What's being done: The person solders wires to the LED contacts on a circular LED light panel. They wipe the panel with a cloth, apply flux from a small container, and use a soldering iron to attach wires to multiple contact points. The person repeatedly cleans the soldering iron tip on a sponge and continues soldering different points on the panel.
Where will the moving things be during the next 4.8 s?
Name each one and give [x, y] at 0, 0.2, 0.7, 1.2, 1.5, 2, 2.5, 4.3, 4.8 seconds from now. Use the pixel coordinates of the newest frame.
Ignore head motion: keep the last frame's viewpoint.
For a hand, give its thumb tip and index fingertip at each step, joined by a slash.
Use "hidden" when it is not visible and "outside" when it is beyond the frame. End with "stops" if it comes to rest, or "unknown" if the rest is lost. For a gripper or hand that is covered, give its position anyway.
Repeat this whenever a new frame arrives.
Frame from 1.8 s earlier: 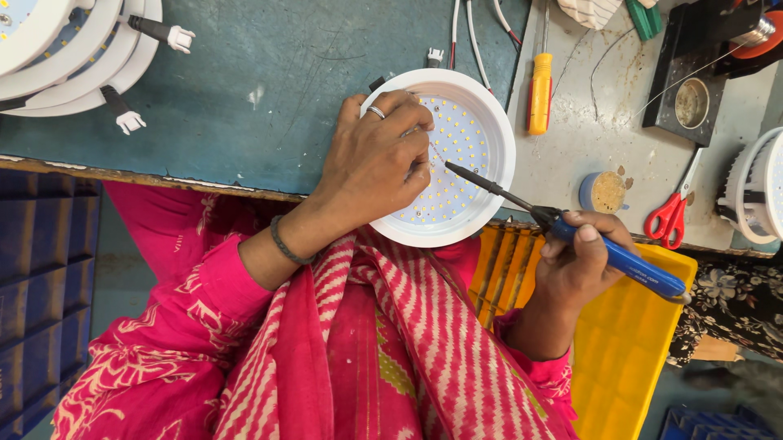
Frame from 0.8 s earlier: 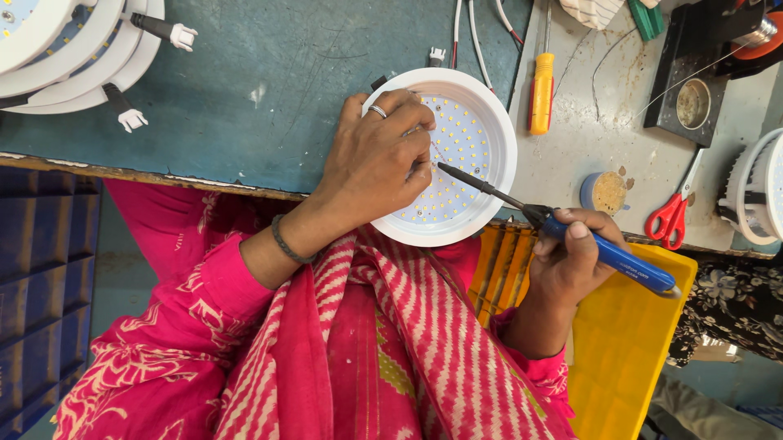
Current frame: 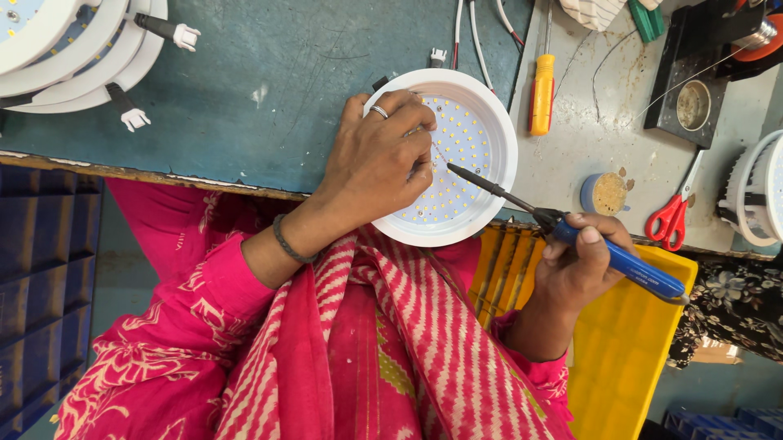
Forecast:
blue soldering iron: [577, 237] [580, 238] [586, 264] [530, 253] [565, 280] [541, 256] [551, 254] [643, 251] hidden
round white LED panel: [433, 158] [434, 158] [440, 154] [462, 150] [444, 156] [427, 158] [425, 157] [453, 155] hidden
left hand: [424, 159]/[418, 158] [423, 160]/[417, 158] [422, 160]/[415, 157] [428, 163]/[419, 158] [422, 166]/[415, 160] [422, 160]/[417, 157] [423, 161]/[417, 158] [387, 213]/[412, 199] outside
right hand: [594, 233]/[583, 223] [595, 234]/[584, 225] [597, 280]/[602, 263] [509, 267]/[530, 255] [577, 290]/[577, 269] [544, 250]/[543, 240] [566, 250]/[562, 238] [657, 246]/[650, 246] unknown

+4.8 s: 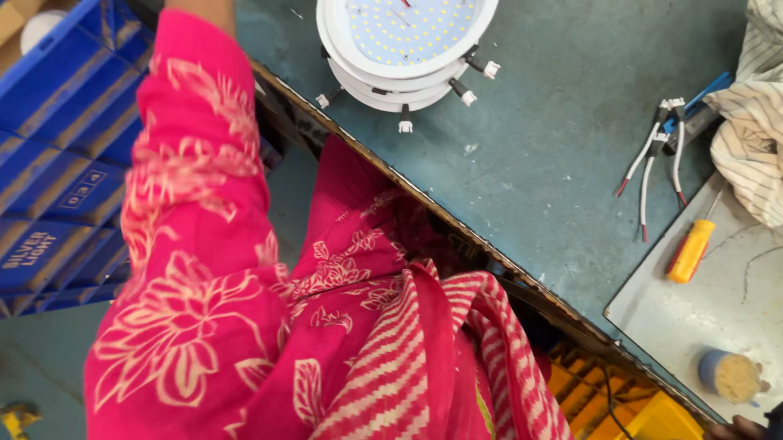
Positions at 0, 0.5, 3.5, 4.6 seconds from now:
round white LED panel: [407, 10] [407, 10] [521, 250] [517, 248]
striped white cloth: [752, 134] [752, 134] [618, 177] [628, 123]
left hand: [379, 17]/outside [482, 113]/[464, 24] [566, 246]/[564, 229] [631, 65]/[657, 21]

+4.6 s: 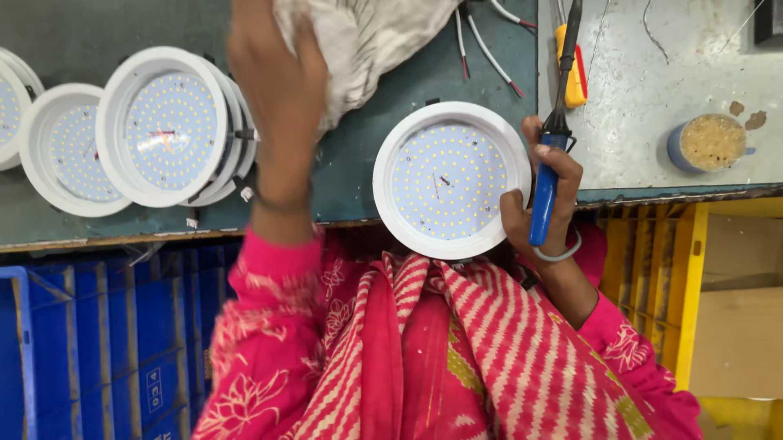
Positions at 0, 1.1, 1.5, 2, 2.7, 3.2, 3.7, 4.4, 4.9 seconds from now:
blue soldering iron: [554, 141] [554, 136] [549, 137] [548, 135] [547, 135] [551, 135] outside [686, 164] [537, 161]
striped white cloth: [361, 43] [298, 145] stops
small blue flux container: [707, 144] [707, 144] [707, 144] [707, 144] [707, 144] [707, 144] [707, 144] [574, 186] [480, 194]
left hand: [306, 8]/outside [433, 175]/[432, 171] [449, 199]/[454, 191] [452, 178]/[466, 168] [448, 194]/[447, 185] [444, 187]/[438, 180] [453, 197]/[455, 188] [442, 202]/[440, 199] [443, 200]/[439, 195]
right hand: [514, 186]/[537, 151] [513, 187]/[538, 151] [513, 183]/[534, 150] [513, 183]/[531, 149] [512, 181]/[529, 147] [510, 181]/[536, 147] [694, 186]/outside [568, 219]/[659, 180] [492, 216]/[507, 187]

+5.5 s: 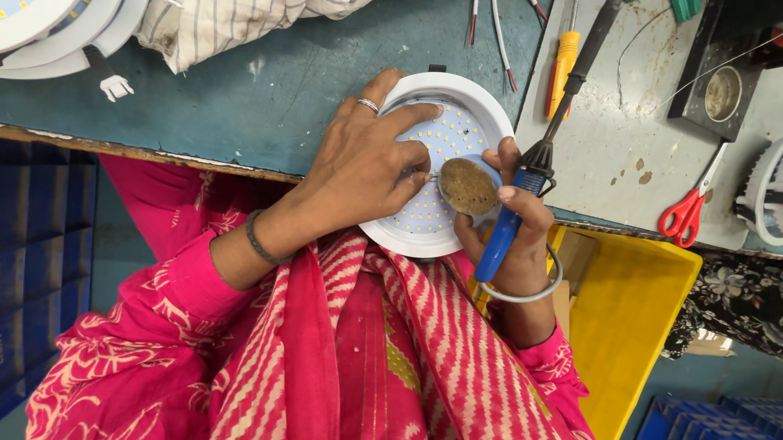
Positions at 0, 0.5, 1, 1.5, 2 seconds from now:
blue soldering iron: [531, 178] [614, 202] [688, 218] [589, 272] [551, 264]
small blue flux container: [470, 187] [532, 193] [616, 188] [608, 187] [608, 187]
right hand: [460, 205]/[505, 197] [504, 213]/[593, 209] [592, 198]/[675, 209] [623, 294]/[612, 270] [565, 266]/[588, 257]

